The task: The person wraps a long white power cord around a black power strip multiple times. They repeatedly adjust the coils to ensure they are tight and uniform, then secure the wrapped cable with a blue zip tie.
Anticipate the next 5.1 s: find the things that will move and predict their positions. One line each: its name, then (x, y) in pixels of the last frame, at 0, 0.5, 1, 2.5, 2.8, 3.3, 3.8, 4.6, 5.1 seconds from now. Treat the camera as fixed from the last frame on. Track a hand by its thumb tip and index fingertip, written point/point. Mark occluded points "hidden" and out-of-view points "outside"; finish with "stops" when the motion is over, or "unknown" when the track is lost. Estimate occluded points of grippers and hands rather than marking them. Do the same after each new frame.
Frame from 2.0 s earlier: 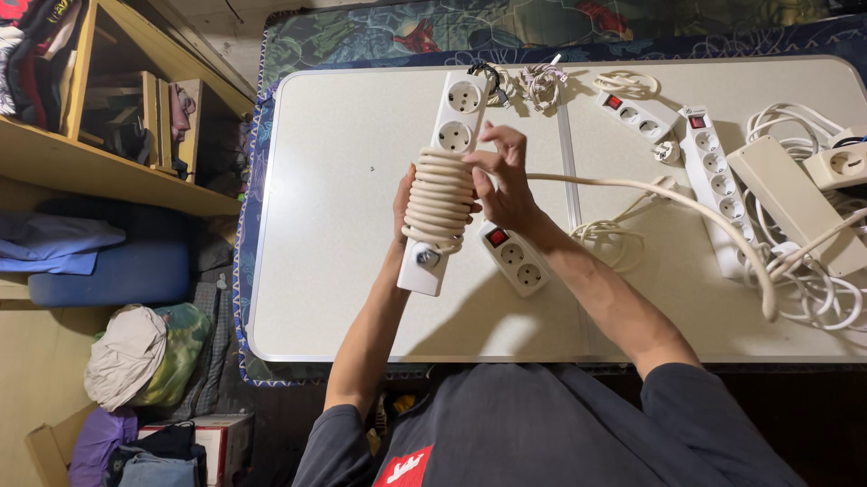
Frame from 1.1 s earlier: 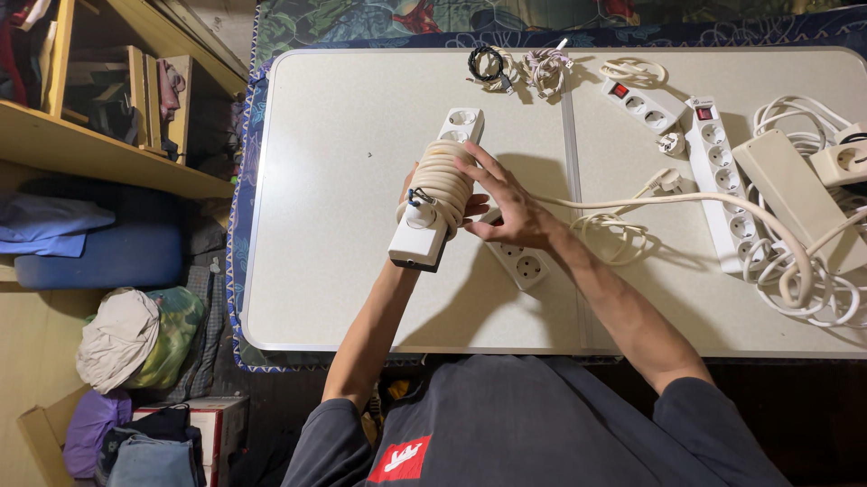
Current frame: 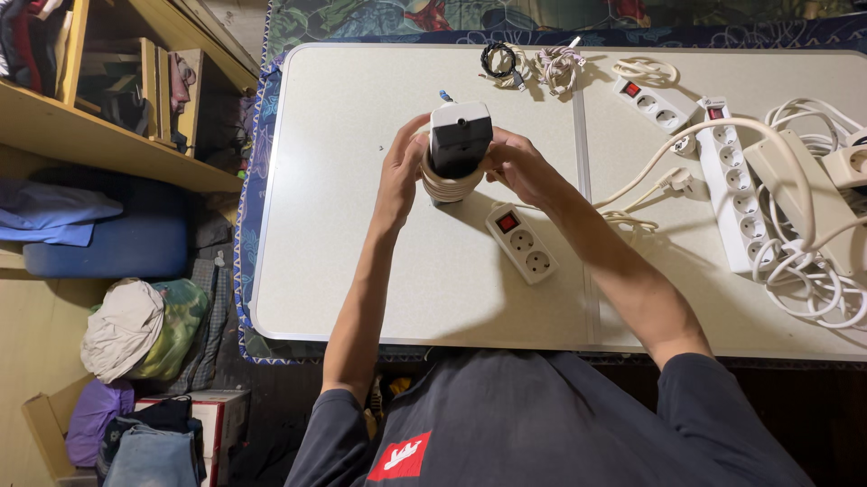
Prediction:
black and white power strip wrapped in white cord: (454, 162) (437, 151) (445, 145) (450, 158) (450, 155) (440, 157) (443, 142) (441, 165) (448, 169)
left hand: (421, 138)/(431, 114) (400, 141)/(392, 98) (412, 176)/(387, 139) (472, 187)/(438, 135) (469, 180)/(453, 123) (463, 168)/(442, 133) (466, 138)/(456, 111) (442, 132)/(440, 128) (441, 234)/(445, 144)
right hand: (483, 155)/(466, 143) (468, 128)/(448, 126) (435, 168)/(442, 122) (481, 180)/(481, 152) (480, 176)/(480, 149) (476, 173)/(474, 157) (448, 175)/(478, 130) (437, 208)/(453, 132) (444, 208)/(470, 134)

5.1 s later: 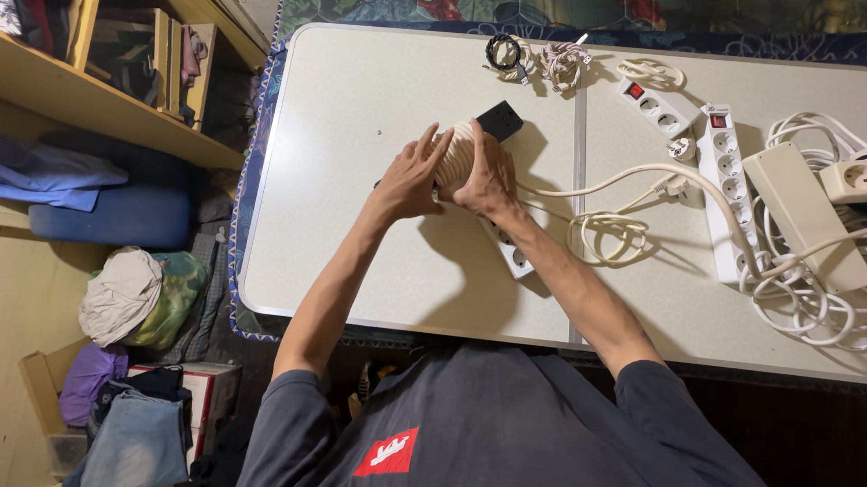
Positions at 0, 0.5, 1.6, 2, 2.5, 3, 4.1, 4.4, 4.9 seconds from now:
black and white power strip wrapped in white cord: (451, 154) (446, 144) (436, 136) (439, 143) (432, 143) (428, 147) (432, 157) (432, 151) (424, 152)
left hand: (440, 219)/(449, 129) (438, 177)/(433, 126) (460, 139)/(458, 104) (463, 122)/(459, 116) (454, 108)/(448, 123) (456, 150)/(438, 119) (396, 112)/(452, 127) (400, 114)/(455, 118) (397, 126)/(443, 124)
right hand: (444, 194)/(475, 120) (467, 162)/(477, 127) (476, 164)/(473, 145) (486, 179)/(488, 155) (466, 167)/(463, 147) (472, 169)/(469, 161) (473, 139)/(467, 112) (471, 163)/(468, 108) (436, 218)/(458, 121)

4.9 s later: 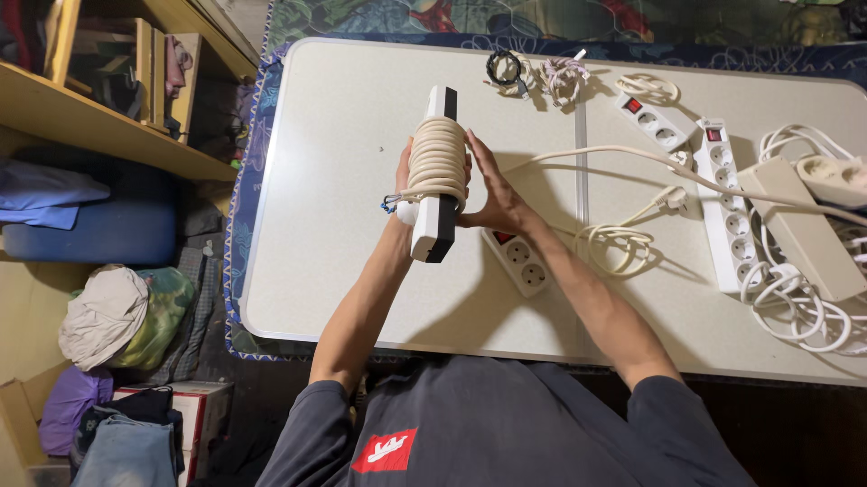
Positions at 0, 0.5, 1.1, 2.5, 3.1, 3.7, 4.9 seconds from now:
black and white power strip wrapped in white cord: (438, 165) (425, 184) (412, 180) (417, 183) (419, 175) (413, 173) (409, 177)
left hand: (410, 138)/(458, 136) (402, 152)/(445, 155) (352, 168)/(366, 164) (418, 206)/(415, 160) (443, 195)/(434, 151) (440, 161)/(441, 147) (436, 153)/(443, 148)
right hand: (450, 231)/(473, 134) (444, 235)/(451, 142) (410, 226)/(449, 145) (437, 207)/(456, 169) (447, 193)/(457, 158) (439, 179)/(454, 158) (443, 198)/(449, 176)

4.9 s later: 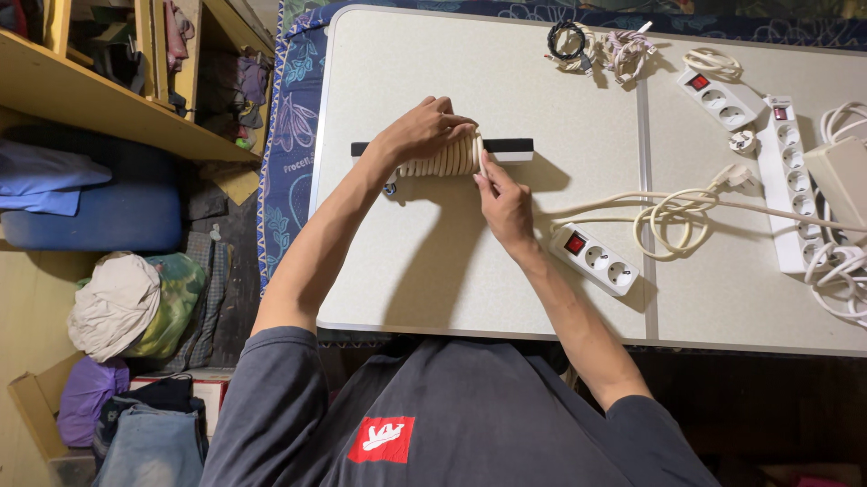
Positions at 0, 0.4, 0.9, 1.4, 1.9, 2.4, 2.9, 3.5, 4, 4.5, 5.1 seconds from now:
black and white power strip wrapped in white cord: (442, 153) (441, 150) (433, 150) (440, 135) (439, 132) (438, 127) (431, 124) (425, 119) (443, 98) (468, 108) (447, 126)
left hand: (469, 128)/(474, 124) (464, 132)/(461, 110) (470, 136)/(463, 122) (476, 105)/(469, 106) (461, 71)/(452, 80) (460, 91)/(438, 98) (469, 124)/(462, 85) (467, 102)/(459, 94) (427, 45)/(446, 62) (432, 70)/(461, 69) (412, 113)/(430, 89)
right hand: (478, 175)/(485, 151) (481, 180)/(482, 155) (479, 195)/(484, 163) (483, 183)/(487, 147) (439, 166)/(486, 131) (453, 155)/(488, 123) (459, 155)/(474, 122) (427, 165)/(468, 119) (479, 136)/(508, 110) (486, 102)/(505, 81) (458, 142)/(478, 111)

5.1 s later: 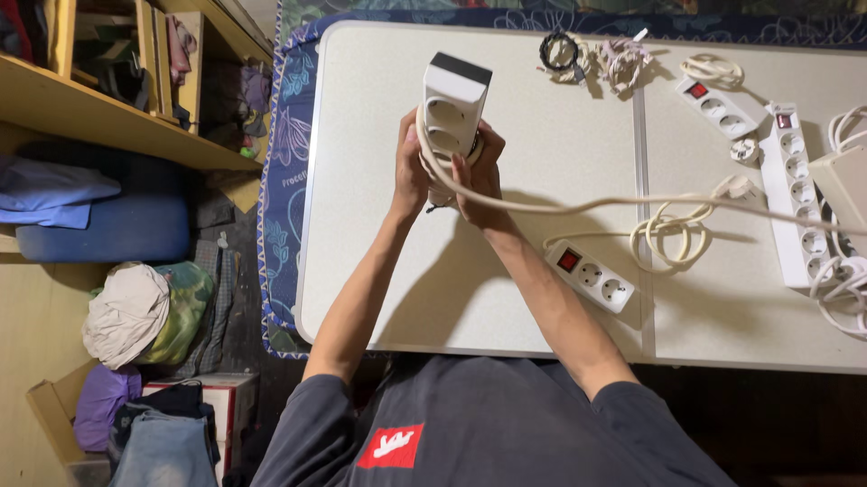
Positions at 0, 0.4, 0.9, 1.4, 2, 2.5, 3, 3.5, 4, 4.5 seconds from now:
black and white power strip wrapped in white cord: (448, 142) (451, 140) (453, 139) (452, 139) (452, 138) (455, 143) (457, 137) (462, 133) (436, 135) (436, 183)
left hand: (413, 130)/(431, 105) (419, 135)/(424, 97) (412, 137)/(422, 112) (412, 135)/(419, 113) (405, 119)/(422, 114) (423, 102)/(439, 115) (435, 102)/(443, 78) (479, 164)/(442, 102) (461, 169)/(412, 115) (408, 171)/(455, 151)
right hand: (459, 158)/(479, 125) (460, 153)/(480, 121) (470, 149)/(480, 105) (461, 216)/(474, 199) (489, 148)/(493, 97) (460, 169)/(466, 123) (469, 147)/(469, 116) (471, 145)/(473, 120) (449, 172)/(463, 126) (470, 131)/(474, 131)

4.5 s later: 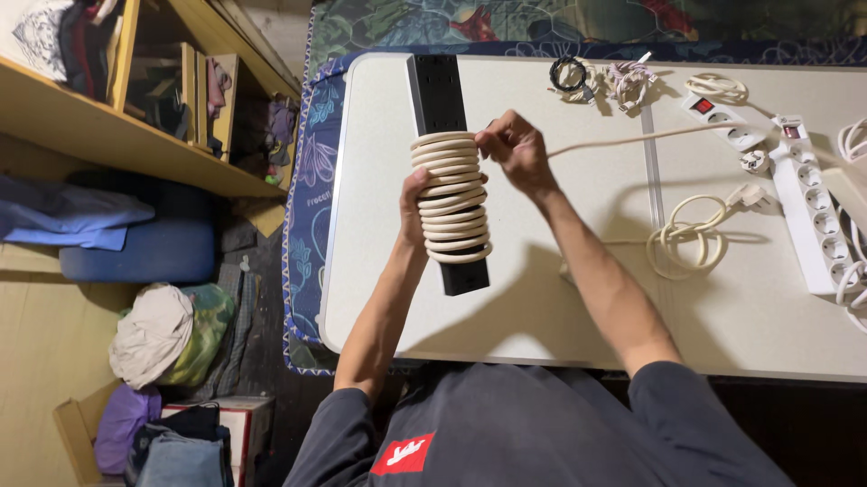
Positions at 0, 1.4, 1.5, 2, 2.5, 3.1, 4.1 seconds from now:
black and white power strip wrapped in white cord: (450, 187) (461, 142) (453, 144) (448, 157) (451, 165) (453, 170) (463, 154)
left hand: (424, 173)/(467, 156) (441, 148)/(435, 94) (441, 134)/(434, 90) (453, 169)/(425, 126) (431, 180)/(429, 143) (428, 177)/(431, 144) (492, 167)/(433, 135)
right hand: (481, 137)/(486, 137) (464, 189)/(497, 122) (462, 181)/(485, 124) (463, 209)/(474, 155) (489, 140)/(486, 159) (454, 189)/(463, 149) (457, 168)/(472, 123)

